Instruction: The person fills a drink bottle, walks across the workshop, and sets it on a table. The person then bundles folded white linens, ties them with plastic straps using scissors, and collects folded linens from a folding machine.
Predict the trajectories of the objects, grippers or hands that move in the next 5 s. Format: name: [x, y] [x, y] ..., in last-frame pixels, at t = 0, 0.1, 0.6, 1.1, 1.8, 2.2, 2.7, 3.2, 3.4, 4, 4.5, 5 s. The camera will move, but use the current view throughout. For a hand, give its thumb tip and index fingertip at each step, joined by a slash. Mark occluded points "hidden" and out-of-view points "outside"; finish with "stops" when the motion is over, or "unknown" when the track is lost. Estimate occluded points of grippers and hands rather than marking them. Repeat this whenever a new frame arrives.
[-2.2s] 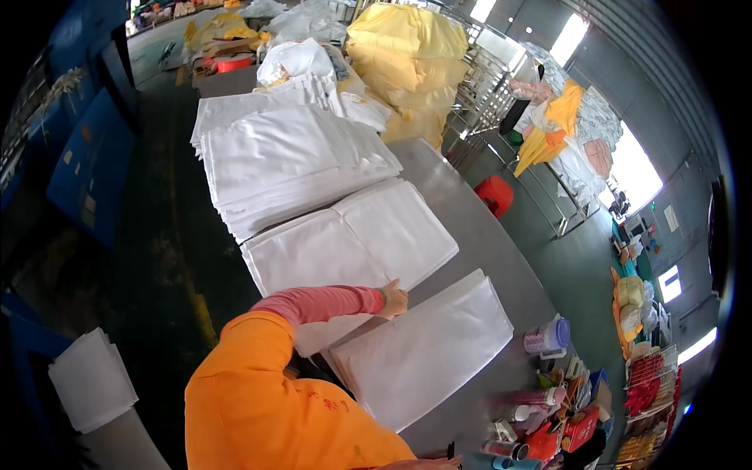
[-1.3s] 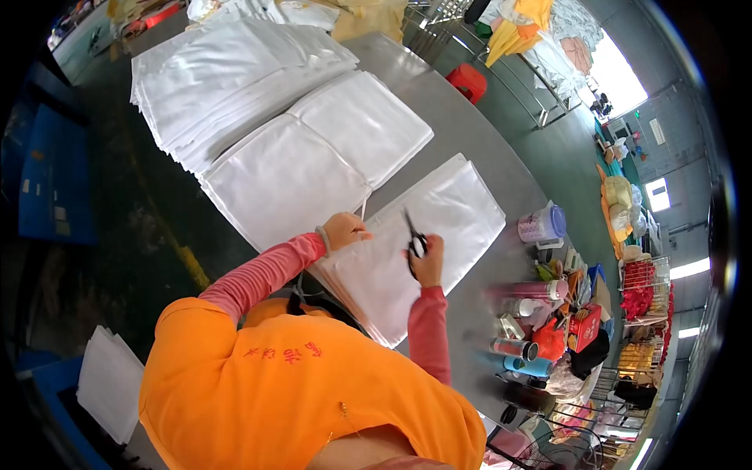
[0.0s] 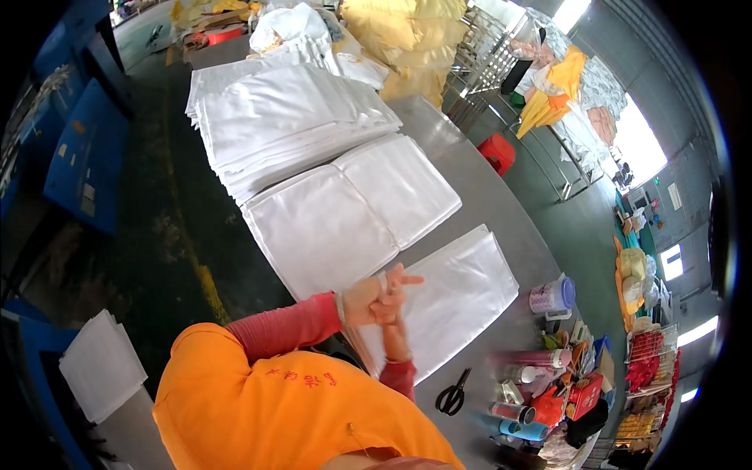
thick stack of white linens: [294, 127] [294, 127] [294, 127] [278, 127] [281, 129] [283, 135] [284, 135] [285, 134] [286, 133] [273, 104] stops
white plastic strap: [383, 286] [351, 265] [320, 153] hidden hidden [205, 148] [215, 194] [225, 144] [231, 123] [253, 63] [316, 143] [306, 135]
left hand: [394, 263]/[417, 281] [356, 238]/[389, 249] [215, 223]/[218, 230] [237, 183]/[243, 180] [212, 143]/[218, 142] [210, 150]/[215, 148] [230, 197]/[238, 192] [221, 145]/[223, 147] [240, 119]/[240, 121] [260, 41]/[259, 45] [305, 136]/[321, 135] [303, 145]/[307, 138]
right hand: [388, 323]/[383, 304] [352, 325]/[343, 313] [350, 169]/[332, 169] [293, 163]/[291, 160] [300, 169]/[312, 163] [300, 163]/[312, 159] [319, 153]/[329, 153] [318, 158]/[325, 159] [319, 162]/[326, 163] [321, 155]/[323, 166] [314, 149]/[309, 153] [312, 128]/[306, 134]

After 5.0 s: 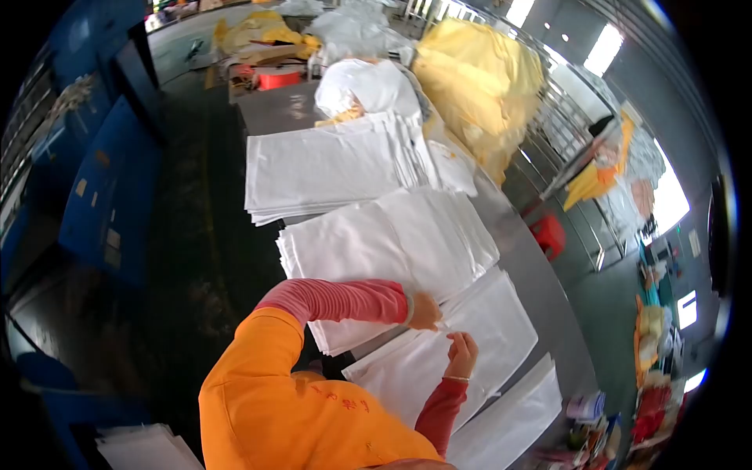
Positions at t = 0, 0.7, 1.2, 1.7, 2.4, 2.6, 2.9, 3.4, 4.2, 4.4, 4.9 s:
white plastic strap: [443, 328] [438, 323] [429, 329] [419, 312] [437, 316] [443, 312] [431, 312] [425, 302] [436, 306] [431, 310] [437, 301]
left hand: [433, 331]/[435, 316] [428, 322]/[423, 322] [430, 328]/[434, 327] [415, 298]/[412, 298] [422, 317]/[425, 314] [428, 315]/[431, 313] [432, 310]/[431, 306] [434, 299]/[433, 293] [422, 309]/[422, 303] stops
right hand: [459, 333]/[451, 339] [443, 327]/[437, 333] [444, 325]/[437, 323] [440, 311]/[441, 316] [452, 313]/[457, 303] [472, 318]/[470, 309] [429, 312]/[438, 304] [427, 309]/[430, 306] [447, 297]/[439, 306] [441, 301]/[431, 309] [442, 294]/[436, 299]

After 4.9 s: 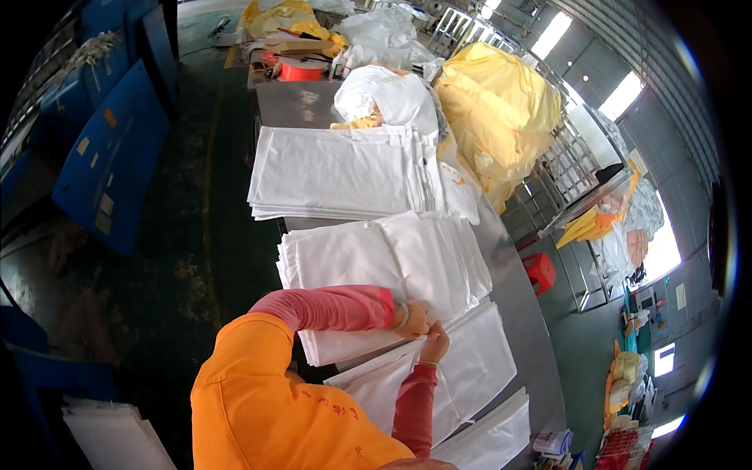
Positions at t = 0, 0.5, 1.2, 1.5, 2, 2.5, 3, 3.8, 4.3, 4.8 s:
black scissors: hidden outside outside outside outside [439, 408] outside outside stops
white plastic strap: [430, 328] [414, 337] [376, 337] [370, 337] [380, 351] [376, 363] [392, 441] outside outside outside
left hand: [417, 335]/[416, 331] [421, 337]/[430, 331] [407, 409]/[407, 408] [406, 439]/[403, 437] [423, 449]/[416, 447] [409, 452]/[401, 450] outside outside outside outside
right hand: [436, 322]/[428, 325] [436, 362]/[445, 355] outside outside outside [428, 386]/[418, 394] outside/[389, 467] outside outside unknown

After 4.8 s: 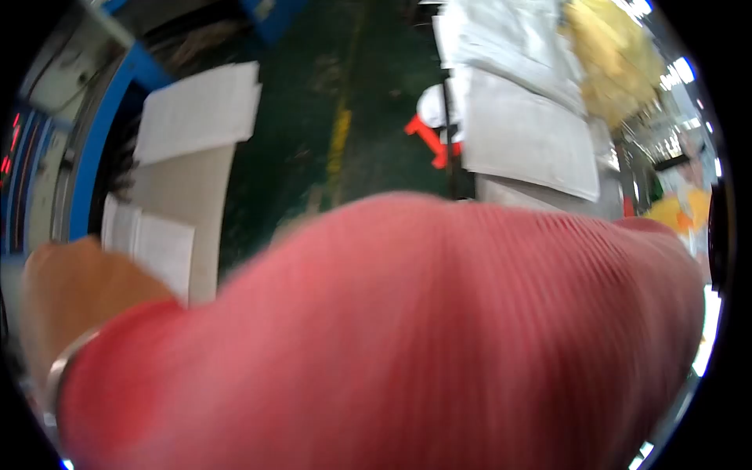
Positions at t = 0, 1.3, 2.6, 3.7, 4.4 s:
folded white linen: [155, 249] [202, 322] [552, 262] [518, 331] [516, 320]
left hand: [340, 292]/[340, 287] [231, 371]/[236, 363] [496, 276]/[495, 269] [484, 330]/[479, 324] [357, 298]/[360, 302]
right hand: [266, 350]/[248, 336] [263, 298]/[269, 292] [562, 292]/[564, 295] [544, 358]/[557, 366] [455, 326]/[471, 309]

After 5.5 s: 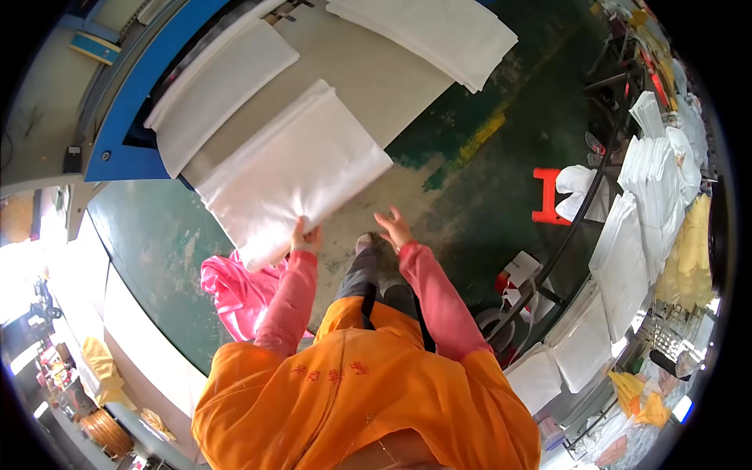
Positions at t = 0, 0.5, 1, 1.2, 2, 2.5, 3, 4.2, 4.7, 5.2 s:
folded white linen: [294, 174] [370, 231] [593, 450] [559, 423] [544, 417] [538, 403] hidden hidden hidden hidden
folded white linen: [226, 96] [226, 96] [226, 96] [226, 96] [226, 96] [226, 96] [226, 96] [294, 181] [298, 154] [294, 133]
left hand: [297, 217]/[301, 215] [249, 268]/[255, 261] [515, 394]/[520, 383] [501, 413]/[500, 410] [491, 399]/[474, 398] [366, 265]/[369, 265] [225, 149]/[234, 145] [232, 254]/[238, 251] [248, 220]/[235, 219] [228, 169]/[227, 174]
right hand: [379, 218]/[384, 207] [409, 246]/[408, 243] [558, 448]/[561, 445] [529, 437]/[523, 441] [526, 415]/[529, 423] [494, 372]/[510, 366] [416, 302]/[419, 294] [379, 171]/[386, 169] [398, 120]/[417, 108] [324, 94]/[334, 67]

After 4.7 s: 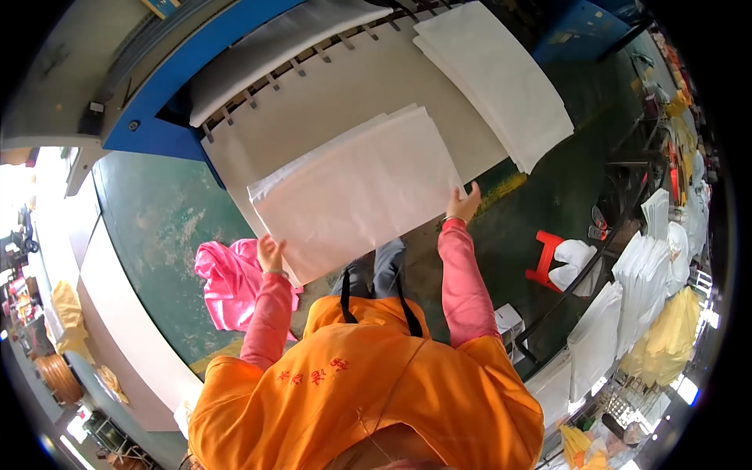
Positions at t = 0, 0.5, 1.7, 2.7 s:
folded white linen: [356, 194] [360, 177] [368, 172] hidden
folded white linen: [276, 49] [276, 49] [326, 81] [350, 185]
left hand: [283, 240]/[268, 234] [274, 182]/[271, 186] [290, 134]/[297, 134] [285, 259]/[295, 259]
right hand: [456, 186]/[475, 181] [396, 141]/[414, 115] [412, 71]/[411, 72] [454, 167]/[454, 171]

